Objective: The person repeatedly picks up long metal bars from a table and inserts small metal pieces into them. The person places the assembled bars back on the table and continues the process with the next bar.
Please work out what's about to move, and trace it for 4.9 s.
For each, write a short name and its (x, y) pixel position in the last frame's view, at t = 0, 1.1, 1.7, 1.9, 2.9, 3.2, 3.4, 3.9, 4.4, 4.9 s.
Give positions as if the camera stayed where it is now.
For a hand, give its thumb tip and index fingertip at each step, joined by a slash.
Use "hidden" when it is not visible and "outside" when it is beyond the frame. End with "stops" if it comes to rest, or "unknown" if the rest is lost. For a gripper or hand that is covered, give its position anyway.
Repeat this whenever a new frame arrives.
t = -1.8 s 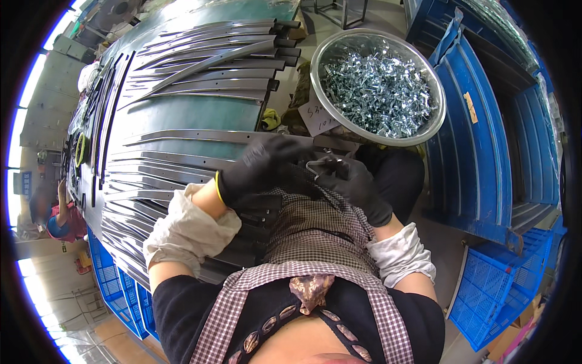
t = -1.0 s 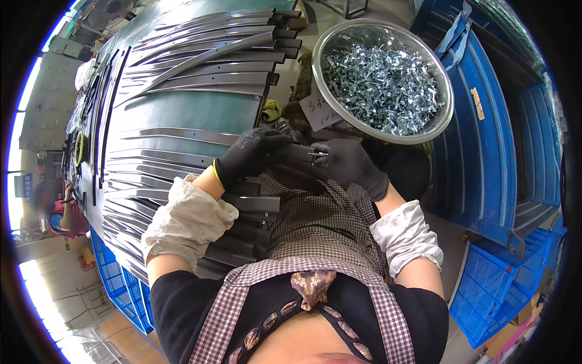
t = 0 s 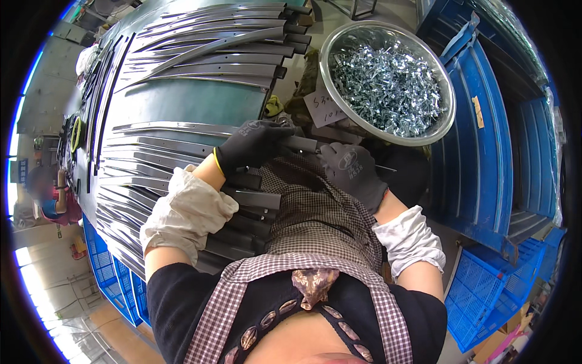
long dark metal bar: (218, 130) (164, 206) hidden hidden hidden hidden hidden hidden hidden hidden
long dark metal bar: (209, 47) (209, 47) (201, 58) (202, 70) (208, 128) (209, 131) (209, 131) (209, 131) (211, 127) (215, 130)
thin flat metal push tool: (355, 160) hidden hidden hidden (390, 139) (377, 153) (367, 163) (341, 189) (342, 155) (344, 155)
small silver metal clip: hidden hidden hidden hidden (368, 114) (313, 192) (301, 195) (314, 186) (323, 149) (313, 156)
left hand: (283, 152)/(295, 131) (211, 203)/(212, 178) (230, 56)/(222, 37) (227, 66)/(225, 52) (269, 138)/(266, 126) (312, 189)/(314, 177) (292, 195)/(305, 183) (294, 183)/(303, 167) (282, 145)/(291, 129) (282, 158)/(295, 133)
right hand: (326, 161)/(325, 153) (382, 121)/(385, 121) (406, 96)/(409, 87) (407, 98)/(408, 94) (371, 122)/(373, 102) (305, 192)/(301, 158) (304, 198)/(297, 164) (308, 199)/(313, 167) (328, 163)/(329, 144) (318, 158)/(315, 141)

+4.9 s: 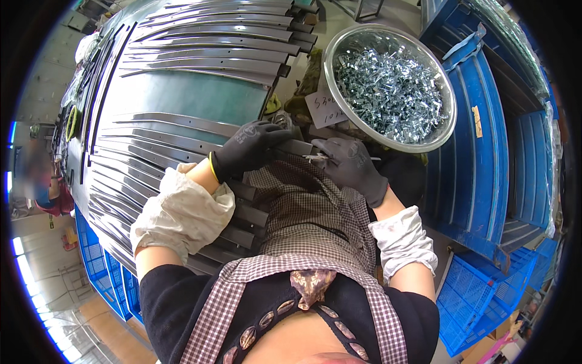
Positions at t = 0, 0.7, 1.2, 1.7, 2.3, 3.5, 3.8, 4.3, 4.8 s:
long dark metal bar: (214, 126) (213, 127) (211, 131) (178, 181) hidden hidden hidden hidden hidden
long dark metal bar: (200, 71) (200, 71) (200, 71) (200, 71) (194, 68) (204, 120) stops
thin flat metal push tool: (343, 158) (342, 163) (355, 164) hidden hidden hidden (358, 160) (328, 177) (330, 149)
small silver metal clip: hidden hidden hidden hidden hidden hidden (331, 153) (304, 173) (312, 146)
left hand: (281, 158)/(295, 133) (282, 150)/(295, 128) (281, 153)/(300, 132) (247, 218)/(267, 183) (233, 77)/(237, 56) (270, 143)/(289, 126) (277, 144)/(288, 128) (289, 188)/(297, 172) (281, 148)/(291, 124)
right hand: (317, 160)/(315, 143) (331, 164)/(328, 155) (334, 161)/(337, 156) (387, 99)/(386, 93) (377, 92)/(379, 87) (392, 87)/(394, 89) (354, 156)/(345, 151) (300, 192)/(303, 178) (315, 155)/(318, 137)

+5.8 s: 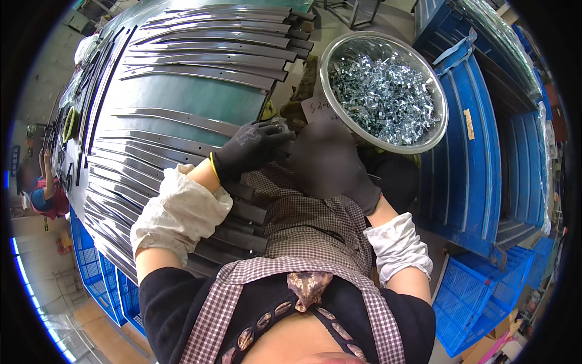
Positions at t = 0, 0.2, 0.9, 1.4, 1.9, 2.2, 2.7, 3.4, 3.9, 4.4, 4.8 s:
long dark metal bar: (209, 125) (206, 126) (181, 180) hidden hidden hidden hidden hidden hidden hidden hidden
long dark metal bar: (200, 74) (200, 74) (200, 74) (195, 73) (218, 116) (220, 123) (220, 123) (224, 122) (218, 124) stops
thin flat metal push tool: hidden hidden hidden hidden hidden (353, 152) (327, 182) (342, 155) (332, 150) (349, 166) (352, 162)
small silver metal clip: hidden hidden hidden hidden (406, 93) (327, 160) (310, 179) (329, 150) (312, 146) hidden hidden
left hand: (279, 153)/(294, 136) (278, 153)/(292, 136) (250, 216)/(270, 190) (238, 94)/(242, 73) (281, 142)/(284, 129) (301, 184)/(307, 160) (289, 198)/(310, 188) (291, 148)/(310, 123) (280, 154)/(298, 134) (282, 152)/(298, 130) (283, 151)/(293, 135)
right hand: (317, 163)/(317, 158) (309, 162)/(312, 157) (369, 109)/(376, 103) (378, 105)/(379, 99) (399, 94)/(399, 93) (341, 139)/(334, 134) (309, 199)/(303, 169) (335, 158)/(337, 139) (316, 153)/(317, 145) (330, 165)/(330, 156) (324, 161)/(328, 157)

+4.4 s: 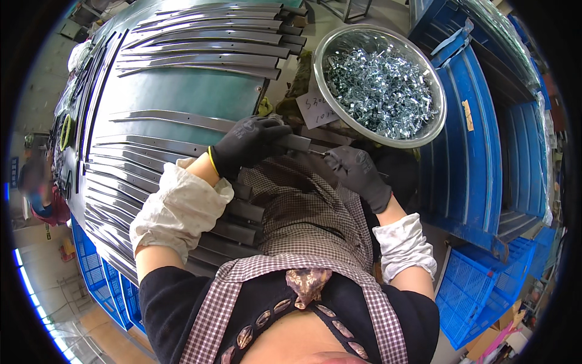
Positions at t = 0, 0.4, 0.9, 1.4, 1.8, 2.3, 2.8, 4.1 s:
long dark metal bar: (209, 122) (209, 123) (207, 128) (177, 181) hidden hidden hidden hidden
long dark metal bar: (200, 66) (200, 66) (200, 66) (200, 66) (200, 66) (204, 96) (212, 125) (216, 127)
thin flat metal push tool: (347, 162) (350, 158) (355, 159) (369, 146) (380, 135) (393, 123) (334, 180) (328, 149)
small silver metal clip: hidden hidden hidden hidden hidden (383, 108) (309, 163) (311, 145)
left hand: (278, 151)/(293, 127) (280, 150)/(289, 133) (280, 151)/(298, 132) (255, 206)/(273, 183) (235, 81)/(239, 55) (251, 113)/(255, 94) (282, 157)/(275, 146) (282, 155)/(293, 132)
right hand: (328, 162)/(327, 153) (321, 158)/(325, 153) (328, 158)/(333, 151) (370, 104)/(368, 91) (378, 101)/(383, 98) (376, 108)/(375, 101) (317, 184)/(313, 166) (311, 155)/(313, 145)

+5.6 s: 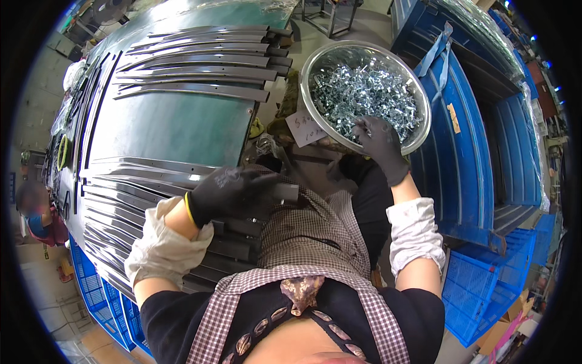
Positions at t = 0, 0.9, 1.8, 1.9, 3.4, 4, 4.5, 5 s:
long dark metal bar: (195, 88) (203, 110) (208, 144) (208, 144) (207, 146) (203, 148) (202, 151) (159, 213)
thin flat metal push tool: hidden (389, 131) (332, 169) (330, 174) (326, 173) (334, 175) (359, 174) hidden
small silver metal clip: hidden (369, 121) (302, 162) (297, 167) (300, 165) hidden hidden hidden
left hand: (259, 209)/(277, 177) (252, 130)/(254, 116) (291, 190)/(305, 162) (291, 193)/(305, 168) (272, 172)/(281, 150) (267, 172)/(278, 153) (269, 171)/(284, 151) (247, 227)/(260, 208)
right hand: (355, 128)/(358, 123) (374, 117)/(371, 121) (322, 168)/(317, 169) (317, 176)/(312, 175) (315, 176)/(317, 170) (310, 177)/(312, 171) (335, 171)/(341, 166) (356, 128)/(360, 114)

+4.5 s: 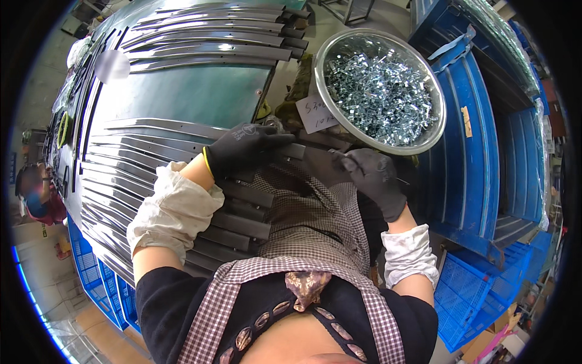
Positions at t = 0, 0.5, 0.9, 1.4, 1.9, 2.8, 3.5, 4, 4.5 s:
long dark metal bar: (205, 131) (157, 196) hidden hidden hidden hidden hidden hidden hidden
long dark metal bar: (200, 60) (200, 60) (200, 60) (187, 61) (199, 81) (190, 91) (188, 91) (214, 100) (214, 100)
thin flat metal push tool: (368, 167) hidden hidden hidden (413, 131) (407, 133) (373, 161) (347, 168) (320, 176)
left hand: (275, 156)/(293, 136) (248, 214)/(263, 195) (247, 88)/(246, 65) (247, 76)/(247, 52) (277, 107)/(273, 97) (278, 114)/(275, 101) (280, 115)/(277, 99) (295, 184)/(307, 164) (291, 165)/(302, 147)
right hand: (344, 162)/(350, 157) (369, 119)/(374, 105) (370, 113)/(374, 110) (392, 101)/(393, 102) (424, 97)/(418, 95) (422, 104)/(414, 98) (376, 131)/(370, 127) (320, 172)/(314, 160) (308, 183)/(305, 168)

